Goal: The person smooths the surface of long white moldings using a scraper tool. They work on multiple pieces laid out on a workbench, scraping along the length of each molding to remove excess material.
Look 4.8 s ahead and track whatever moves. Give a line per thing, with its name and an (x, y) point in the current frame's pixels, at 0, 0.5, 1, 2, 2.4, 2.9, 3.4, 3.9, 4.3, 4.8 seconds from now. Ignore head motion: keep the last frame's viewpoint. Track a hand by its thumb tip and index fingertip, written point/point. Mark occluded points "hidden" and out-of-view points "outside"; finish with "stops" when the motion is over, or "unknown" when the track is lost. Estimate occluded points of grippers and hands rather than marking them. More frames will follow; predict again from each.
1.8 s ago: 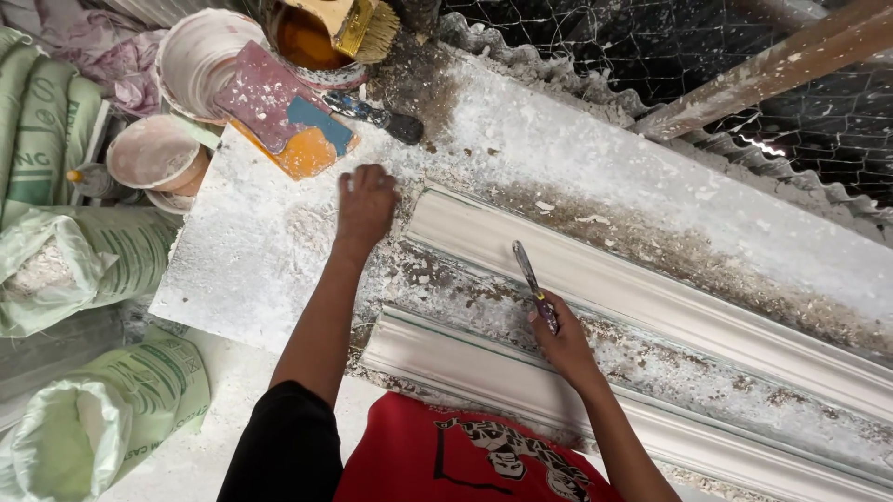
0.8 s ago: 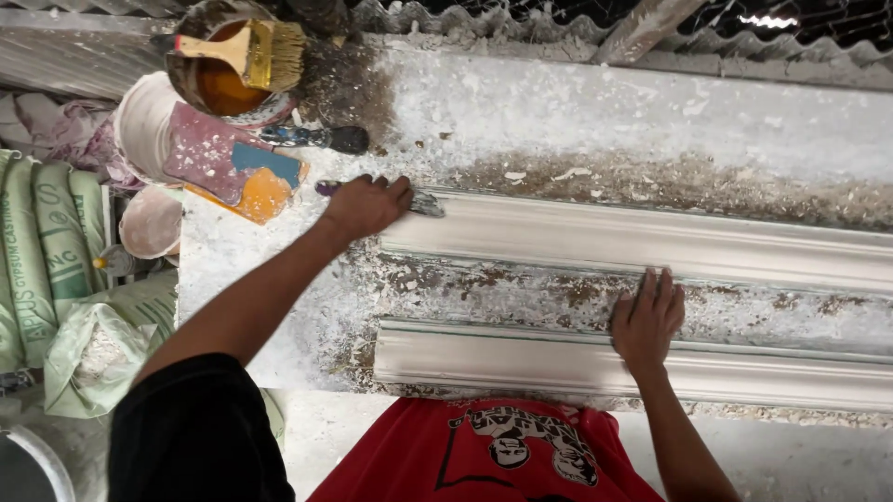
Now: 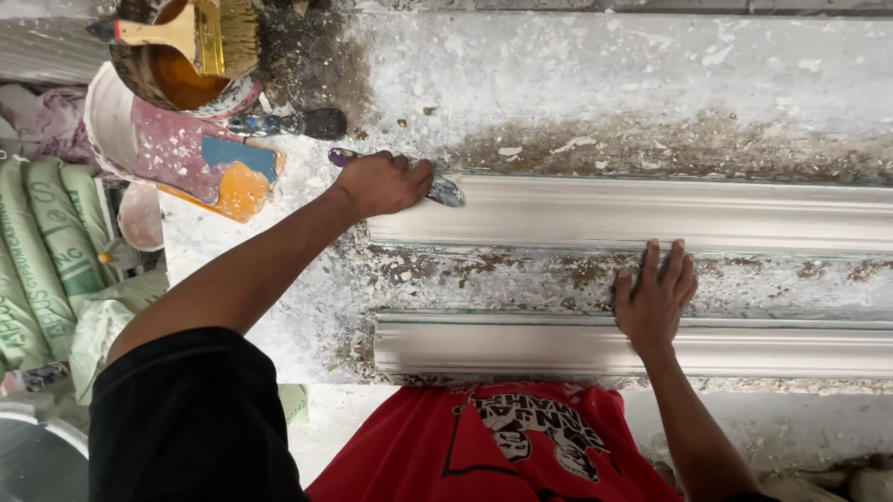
purple-handled metal scraper: (398, 177) (448, 179) (427, 166) (498, 174) (460, 165) (532, 164) (574, 166) (568, 171) (599, 161) (634, 167)
left hand: (404, 183)/(415, 174) (446, 182)/(459, 174) (439, 181)/(442, 168) (512, 182)/(507, 172) (472, 182)/(476, 165) (554, 185)/(540, 173) (588, 180)/(588, 171) (573, 182)/(587, 170) (611, 184)/(614, 168) (648, 187)/(652, 172)
right hand: (627, 272)/(654, 242) (628, 273)/(655, 242) (623, 273)/(653, 241) (616, 271)/(649, 240) (614, 270)/(648, 240) (613, 271)/(647, 240) (608, 279)/(638, 241) (828, 259)/(854, 228) (819, 258)/(861, 226) (820, 259)/(860, 226)

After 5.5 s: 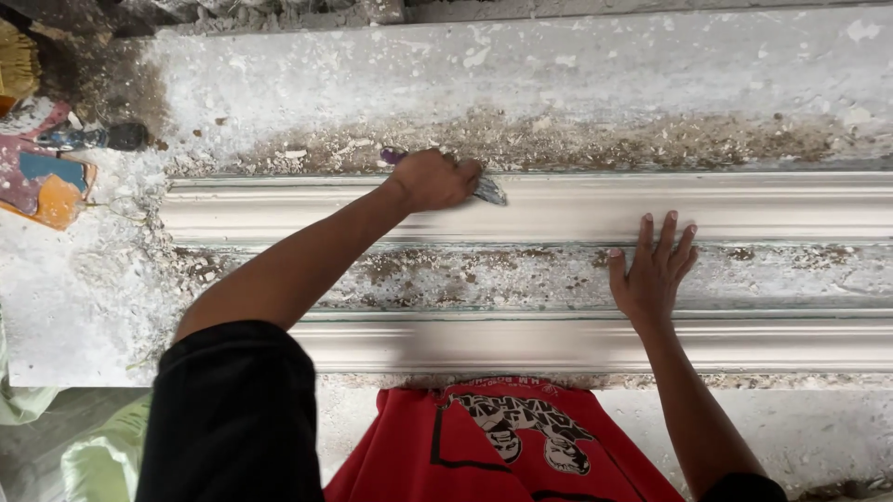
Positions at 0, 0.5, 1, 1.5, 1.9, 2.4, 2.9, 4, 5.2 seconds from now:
purple-handled metal scraper: (445, 174) (476, 174) (419, 264) (417, 314) (424, 307) (391, 317) (372, 317) (457, 201) (618, 192)
left hand: (474, 187)/(463, 174) (507, 194)/(499, 176) (420, 260)/(422, 245) (422, 306)/(416, 289) (426, 301)/(423, 284) (388, 310)/(380, 288) (394, 329)/(385, 291) (464, 207)/(484, 198) (636, 207)/(634, 193)
right hand: (616, 249)/(649, 217) (612, 253)/(652, 220) (619, 244)/(647, 209) (581, 268)/(595, 233) (594, 267)/(596, 233) (670, 277)/(679, 243) (708, 267)/(742, 234) (702, 281)/(733, 249) (692, 282)/(725, 252)

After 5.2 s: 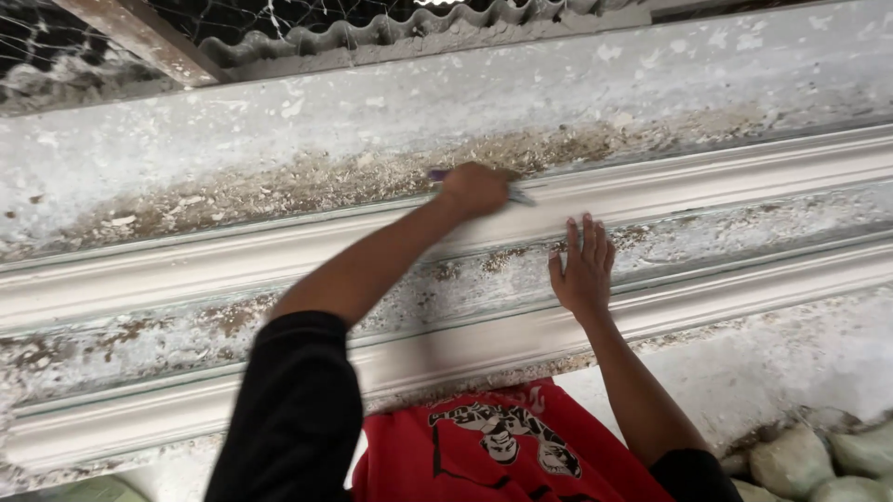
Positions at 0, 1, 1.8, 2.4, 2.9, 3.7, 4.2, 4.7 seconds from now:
purple-handled metal scraper: (481, 187) (573, 180) (626, 176) (562, 208) (637, 178) (670, 177) (726, 166) (670, 167)
left hand: (498, 197)/(496, 185) (578, 189)/(588, 181) (634, 182)/(640, 170) (566, 201)/(572, 186) (645, 178)/(652, 167) (675, 187)/(683, 174) (754, 174)/(747, 149) (677, 177)/(688, 160)
right hand: (554, 254)/(573, 222) (749, 242)/(762, 216) (747, 242)/(759, 212) (742, 248)/(750, 230) (807, 238)/(815, 212) (869, 227)/(884, 200) (873, 219)/outside (871, 221)/(888, 193)

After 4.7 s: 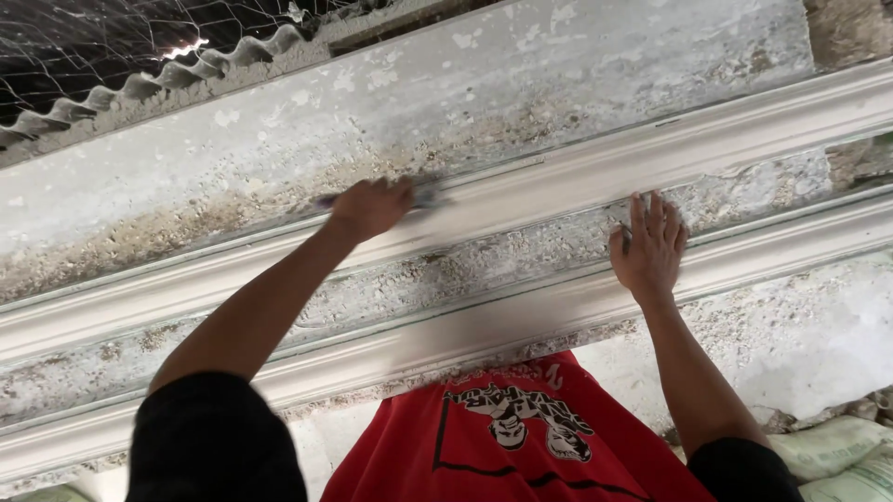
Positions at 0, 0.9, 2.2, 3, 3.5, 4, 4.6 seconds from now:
purple-handled metal scraper: (381, 198) (581, 128) (734, 114) (779, 100) (733, 111) (751, 102) (790, 19)
left hand: (391, 208)/(406, 187) (606, 137)/(603, 118) (761, 109)/(754, 93) (804, 88)/(797, 73) (765, 104)/(753, 89) (789, 91)/(782, 69) (803, 11)/(795, 1)
right hand: (619, 227)/(637, 193) (672, 229)/(680, 195) (814, 188)/(844, 147) (806, 190)/(837, 148) (808, 189)/(838, 146) (807, 186)/(832, 144) (815, 183)/(835, 144)

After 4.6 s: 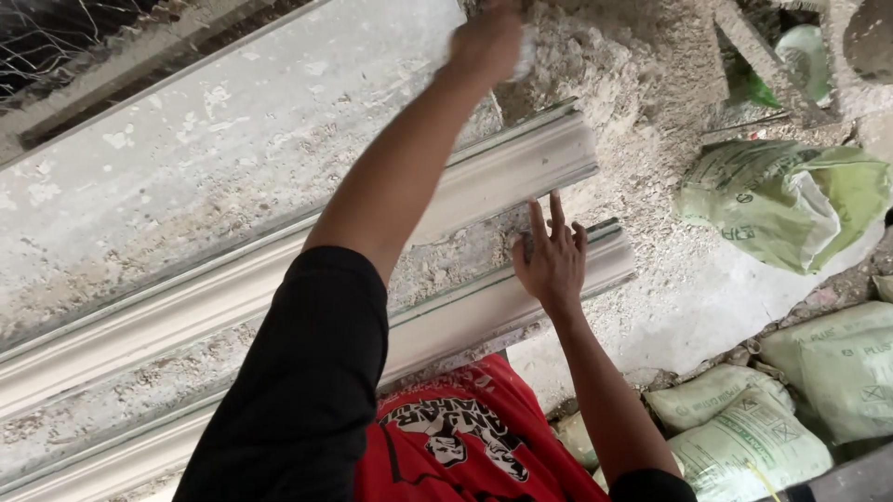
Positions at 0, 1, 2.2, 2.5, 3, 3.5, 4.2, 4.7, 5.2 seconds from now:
purple-handled metal scraper: (502, 50) (260, 402) outside outside outside outside outside outside outside
left hand: (510, 42)/(503, 29) (274, 409)/(241, 397) unknown
right hand: (522, 237)/(535, 198) (518, 236)/(517, 203) outside outside outside outside outside outside outside

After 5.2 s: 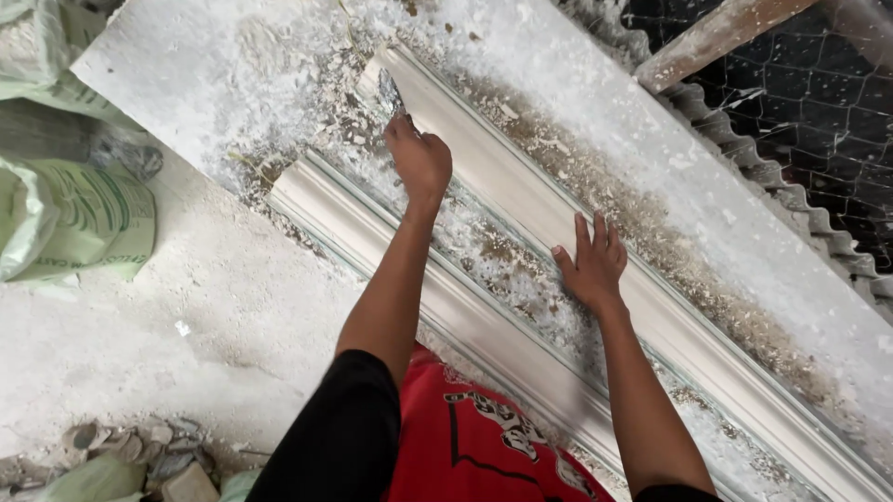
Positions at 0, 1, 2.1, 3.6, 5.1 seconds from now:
purple-handled metal scraper: (399, 112) (394, 121) (368, 158) (395, 126) (456, 179)
left hand: (430, 147)/(411, 120) (410, 142)/(390, 113) (351, 167)/(356, 143) (371, 135)/(384, 139) (441, 187)/(451, 189)
right hand: (556, 250)/(580, 218) (553, 252)/(576, 219) (558, 271)/(587, 249) (522, 295)/(554, 287) (523, 296)/(554, 289)

